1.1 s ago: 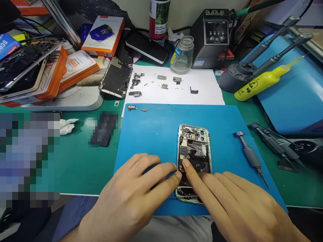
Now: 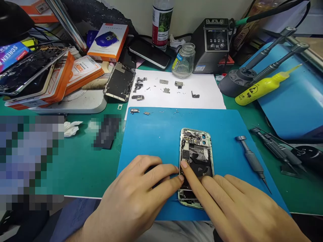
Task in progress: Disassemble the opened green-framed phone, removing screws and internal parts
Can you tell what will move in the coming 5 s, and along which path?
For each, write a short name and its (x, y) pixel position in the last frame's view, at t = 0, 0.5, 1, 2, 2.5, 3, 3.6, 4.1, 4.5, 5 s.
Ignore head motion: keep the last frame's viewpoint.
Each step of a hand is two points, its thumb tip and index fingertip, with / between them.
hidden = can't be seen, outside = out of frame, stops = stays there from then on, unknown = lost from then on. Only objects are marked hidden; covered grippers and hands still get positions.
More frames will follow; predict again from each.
metal tweezers: (189, 194) (189, 196) (190, 193) (195, 185) hidden hidden (200, 195) (219, 177) (200, 140) (193, 140)
left hand: (177, 185)/(185, 179) (173, 184)/(183, 179) (174, 176)/(181, 169) (126, 168)/(116, 193) (144, 157)/(138, 173) (146, 153)/(134, 177) (177, 170)/(179, 165) (188, 171)/(190, 168) (187, 174)/(193, 164) (185, 173)/(193, 161)
right hand: (204, 194)/(186, 163) (208, 198)/(188, 165) (200, 186)/(191, 164) (200, 177)/(188, 162) unknown

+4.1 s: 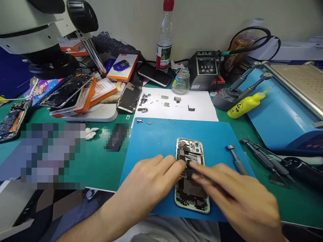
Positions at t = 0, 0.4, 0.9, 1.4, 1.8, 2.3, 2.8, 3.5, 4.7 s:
phone logic board with flex cable: (182, 157) (182, 156) (181, 156) (181, 157) (182, 155) (182, 157) (183, 161) (186, 160) (117, 137)
metal tweezers: (202, 175) (191, 147) (185, 146) (186, 146) (186, 146) (192, 146) (210, 145) (213, 141) hidden
left hand: (178, 171)/(181, 169) (177, 173)/(184, 165) (175, 171)/(184, 164) (177, 176)/(184, 165) (184, 175)/(188, 167) (186, 177)/(189, 169) (186, 183)/(190, 174) (195, 186)/(195, 168) (113, 149)/(117, 135)
right hand: (200, 170)/(189, 160) (186, 144)/(183, 142) (186, 144)/(183, 142) (185, 142)/(182, 139) (185, 142)/(183, 140) (188, 142)/(186, 142) (198, 138)/(195, 140) (206, 137)/(196, 133) unknown

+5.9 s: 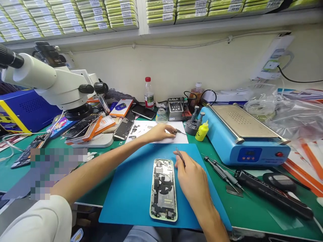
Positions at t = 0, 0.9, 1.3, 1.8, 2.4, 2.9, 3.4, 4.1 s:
phone logic board with flex cable: (173, 132) (177, 132) (178, 132) (169, 136) (165, 137) (163, 138) stops
metal tweezers: (181, 158) (192, 154) (192, 154) (192, 155) (191, 154) (195, 154) (212, 176) hidden
left hand: (177, 136)/(176, 132) (181, 140)/(179, 132) (178, 134)/(175, 127) (168, 136)/(166, 131) (164, 139)/(163, 133) (150, 135)/(149, 145) (107, 193)/(101, 209) (157, 223)/(157, 173)
right hand: (179, 156)/(173, 153) (188, 151)/(185, 145) (188, 151)/(185, 144) (187, 151)/(184, 144) (186, 151)/(183, 144) (189, 148)/(190, 142) (205, 172)/(209, 170) (199, 161)/(198, 154)

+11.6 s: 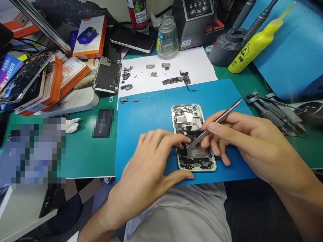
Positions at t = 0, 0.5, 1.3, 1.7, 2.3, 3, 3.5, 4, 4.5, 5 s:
flat metal pry tool: (215, 124) (202, 127) (211, 132) (228, 137) (209, 129) (209, 130) (209, 133) (205, 130) (208, 129) (212, 131)
left hand: (191, 170)/(189, 142) (194, 173)/(189, 142) (195, 173)/(190, 141) (194, 172)/(194, 143) (195, 174)/(194, 141) (195, 174)/(196, 134) (196, 175)/(195, 138) (194, 173)/(194, 138) (173, 155)/(190, 140) (180, 157)/(191, 138)
right hand: (204, 121)/(200, 132) (195, 131)/(193, 142) (202, 137)/(197, 142) (202, 137)/(200, 147) (200, 136)/(195, 147) (201, 138)/(195, 142) (203, 136)/(196, 143) (197, 132)/(195, 138) (202, 127)/(196, 134) (209, 131)/(197, 138)

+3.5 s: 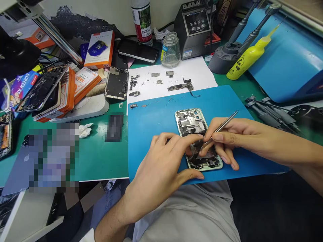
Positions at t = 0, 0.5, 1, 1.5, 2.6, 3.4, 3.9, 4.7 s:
flat metal pry tool: (216, 135) (212, 132) (215, 131) (218, 133) (208, 135) (211, 135) (221, 132) (209, 133)
left hand: (206, 174)/(203, 140) (203, 173)/(202, 139) (183, 156)/(199, 141) (189, 157)/(198, 140) (200, 173)/(193, 163) stops
right hand: (212, 137)/(204, 144) (206, 134)/(202, 140) (210, 129)/(203, 136) (217, 133)/(204, 140) (197, 137)/(206, 143) (199, 137)/(213, 144) (212, 132)/(215, 139) (196, 138)/(214, 143)

